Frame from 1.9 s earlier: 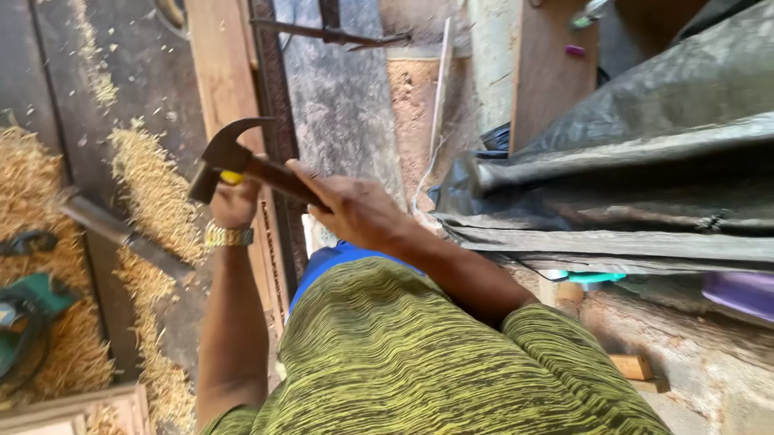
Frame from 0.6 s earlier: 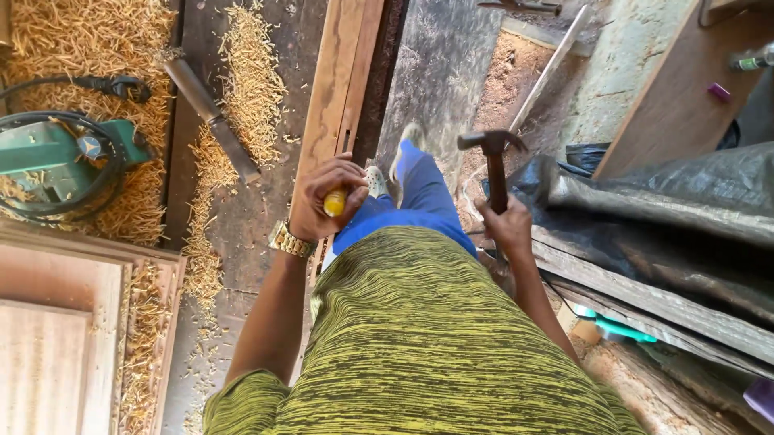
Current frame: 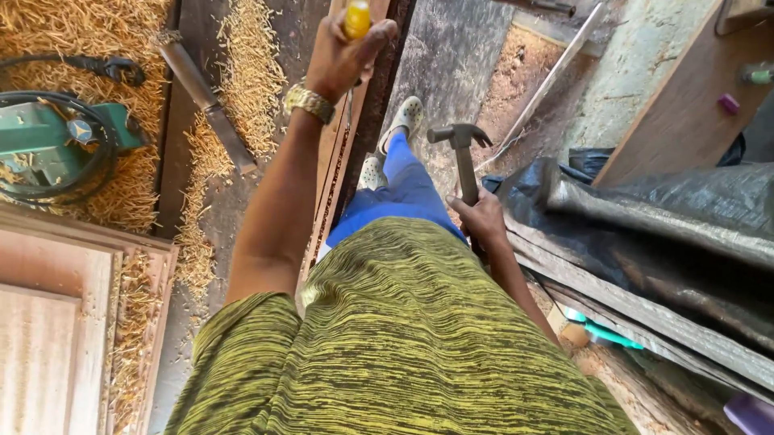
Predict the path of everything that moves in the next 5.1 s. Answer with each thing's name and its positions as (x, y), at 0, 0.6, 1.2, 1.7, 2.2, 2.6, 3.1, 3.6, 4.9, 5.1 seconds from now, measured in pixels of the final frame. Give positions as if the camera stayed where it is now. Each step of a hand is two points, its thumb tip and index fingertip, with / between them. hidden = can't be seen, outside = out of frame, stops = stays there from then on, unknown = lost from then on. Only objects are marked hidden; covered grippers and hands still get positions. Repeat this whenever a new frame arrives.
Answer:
claw hammer with wooden handle: (466, 169) (461, 164) (461, 165) (487, 125) (498, 76) (554, 98) (409, 77) (404, 92) (586, 123) (405, 92)
yellow-handled chisel: (356, 34) (332, 50) (340, 45) (389, 51) (369, 57) (367, 61) (362, 71) (370, 82) (358, 84) (365, 88)
left hand: (387, 25)/(376, 33) (361, 24)/(349, 43) (368, 23)/(356, 44) (424, 49)/(403, 53) (403, 53)/(375, 65) (402, 57)/(373, 68) (392, 79)/(378, 64) (402, 83)/(380, 81) (391, 82)/(366, 92) (391, 87)/(368, 94)
right hand: (448, 198)/(459, 201) (445, 197)/(457, 198) (446, 197)/(457, 198) (460, 159)/(478, 162) (457, 134)/(484, 127) (480, 101)/(512, 102) (413, 155)/(439, 125) (423, 149)/(437, 126) (459, 117)/(490, 102) (406, 139)/(414, 119)

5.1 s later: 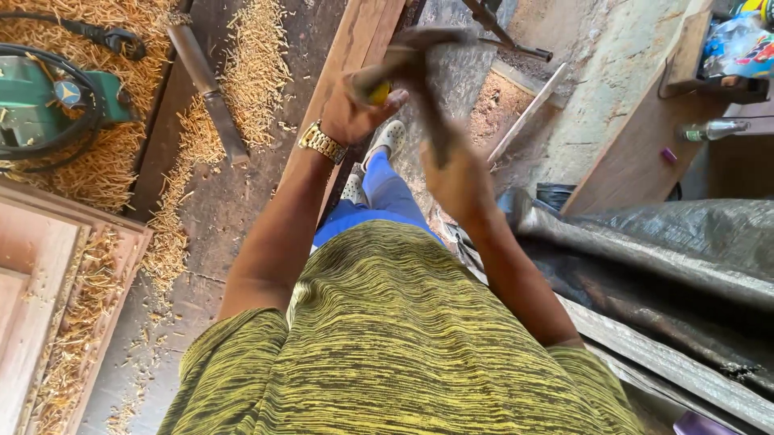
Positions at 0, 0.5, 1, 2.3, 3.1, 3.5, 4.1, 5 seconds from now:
claw hammer with wooden handle: (427, 103) (492, 111) (405, 115) (432, 260) (424, 241) (417, 240) (426, 217) (420, 234)
yellow-handled chisel: (379, 95) (370, 94) (366, 102) (332, 126) (327, 75) (317, 56) (332, 44) (346, 72)
left hand: (404, 97)/(381, 101) (377, 83)/(383, 80) (380, 105)/(379, 99) (368, 115)/(354, 120) (348, 57)/(335, 65) (333, 42)/(325, 51) (350, 30)/(340, 39) (371, 77)/(360, 87)
right hand: (422, 147)/(433, 129) (439, 141)/(465, 123) (415, 164)/(429, 148) (423, 278)/(427, 285) (412, 254)/(414, 260) (404, 249)/(405, 254) (414, 221)/(415, 230) (408, 248)/(414, 252)

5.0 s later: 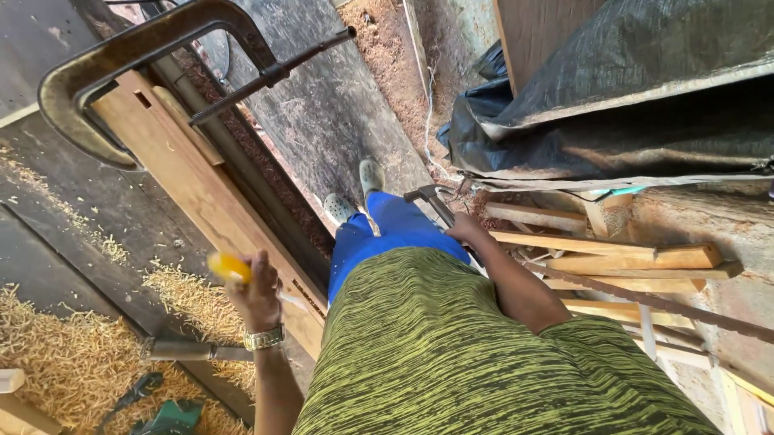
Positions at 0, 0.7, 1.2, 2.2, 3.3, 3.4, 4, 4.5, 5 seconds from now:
claw hammer with wooden handle: (443, 211) (431, 226) (447, 227) (427, 214) (433, 215) (440, 215) (451, 248) stops
yellow-handled chisel: (246, 277) (194, 250) (212, 244) (212, 220) (205, 209) (202, 211) (173, 294) (155, 346) (164, 352)
left hand: (259, 255)/(264, 264) (216, 232)/(179, 250) (222, 233)/(195, 233) (226, 215)/(200, 212) (217, 197)/(187, 194) (214, 198)/(186, 197) (185, 287)/(165, 290) (155, 328)/(134, 325) (162, 338)/(146, 335)
right hand: (446, 234)/(455, 227) (425, 251)/(439, 247) (441, 252)/(455, 246) (425, 239)/(438, 229) (433, 241)/(445, 229) (437, 242)/(450, 228) (449, 271)/(463, 260) stops

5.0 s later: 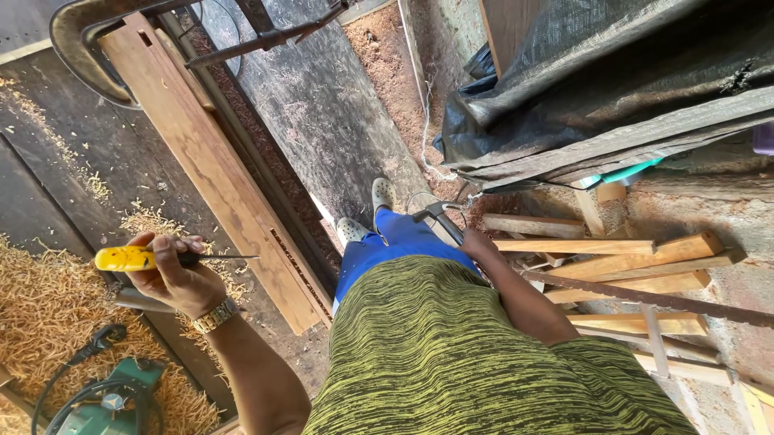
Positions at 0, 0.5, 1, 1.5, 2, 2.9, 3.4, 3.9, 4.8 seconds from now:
claw hammer with wooden handle: (449, 227) (446, 227) (443, 223) (431, 204) (427, 197) stops
yellow-handled chisel: (160, 257) (166, 261) (146, 262) (181, 248) (191, 246) (204, 240) (275, 274) (528, 194) (535, 196)
left hand: (159, 241)/(143, 238) (167, 245)/(151, 243) (115, 263)/(121, 234) (161, 239)/(173, 235) (182, 232)/(187, 233) (200, 219)/(200, 225) (295, 286)/(312, 275) (461, 277)/(515, 316) (515, 283)/(498, 323)
right hand: (448, 252)/(466, 243) (448, 251)/(461, 241) (450, 250)/(460, 239) (439, 230)/(447, 226) (435, 218)/(439, 214) (439, 216)/(441, 214) (436, 216)/(439, 209) stops

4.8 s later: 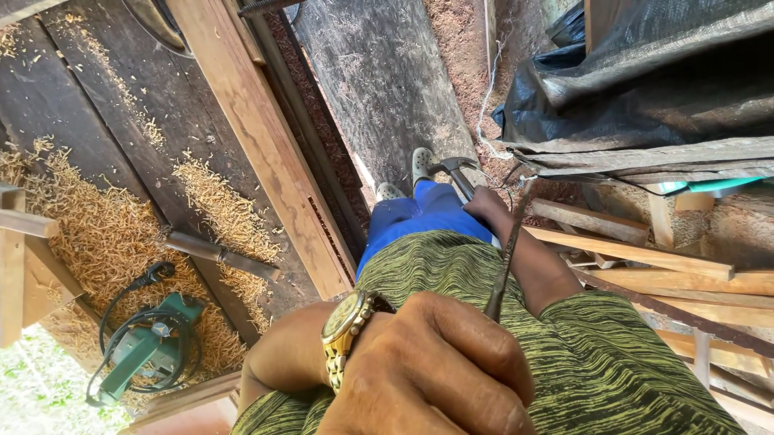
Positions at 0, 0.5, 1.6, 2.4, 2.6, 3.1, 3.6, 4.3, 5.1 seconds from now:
claw hammer with wooden handle: (463, 184) (470, 184) (468, 155) (451, 151) (447, 150) (442, 149) (443, 148) (430, 135) (356, 133)
yellow-handled chisel: (495, 302) hidden (232, 201) (252, 154) (252, 152) (245, 155) (244, 154) (268, 133) (262, 128)
left hand: outside outside (236, 175)/(242, 183) (273, 139)/(248, 129) (270, 136)/(270, 138) (257, 133)/(258, 138) (255, 133)/(257, 136) (283, 117)/(271, 123) (275, 114)/(265, 122)
right hand: (467, 210)/(476, 200) (471, 207)/(480, 197) (473, 187)/(484, 169) (452, 184)/(462, 166) (449, 183)/(462, 166) (443, 182)/(456, 166) (440, 182)/(455, 161) (426, 174)/(439, 153) (365, 181)/(367, 154)

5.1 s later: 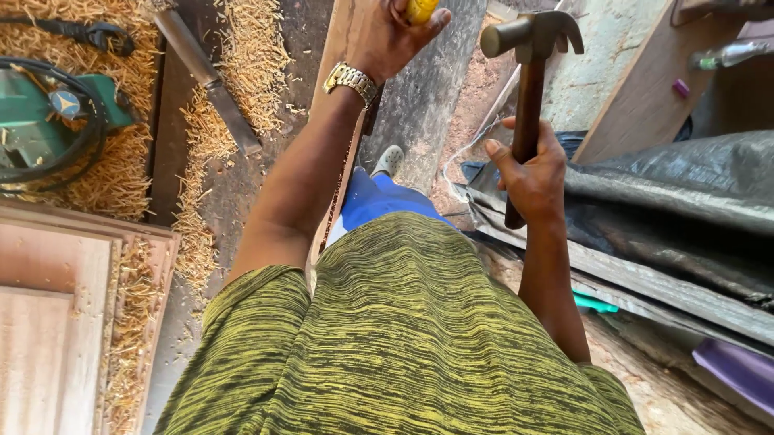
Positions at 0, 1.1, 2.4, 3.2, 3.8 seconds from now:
claw hammer with wooden handle: (527, 106) (482, 65) (619, 95) (604, 100) (476, 72)
yellow-handled chisel: (418, 13) (394, 39) (378, 56) (376, 65) (371, 65)
left hand: (447, 18)/(424, 12) (422, 42)/(404, 28) (407, 54)/(385, 52) (406, 63)/(381, 63) (400, 64)/(385, 60)
right hand: (489, 144)/(508, 127) (454, 101)/(482, 86) (500, 93)/(531, 99) (486, 96)/(512, 94) (434, 129)/(459, 107)

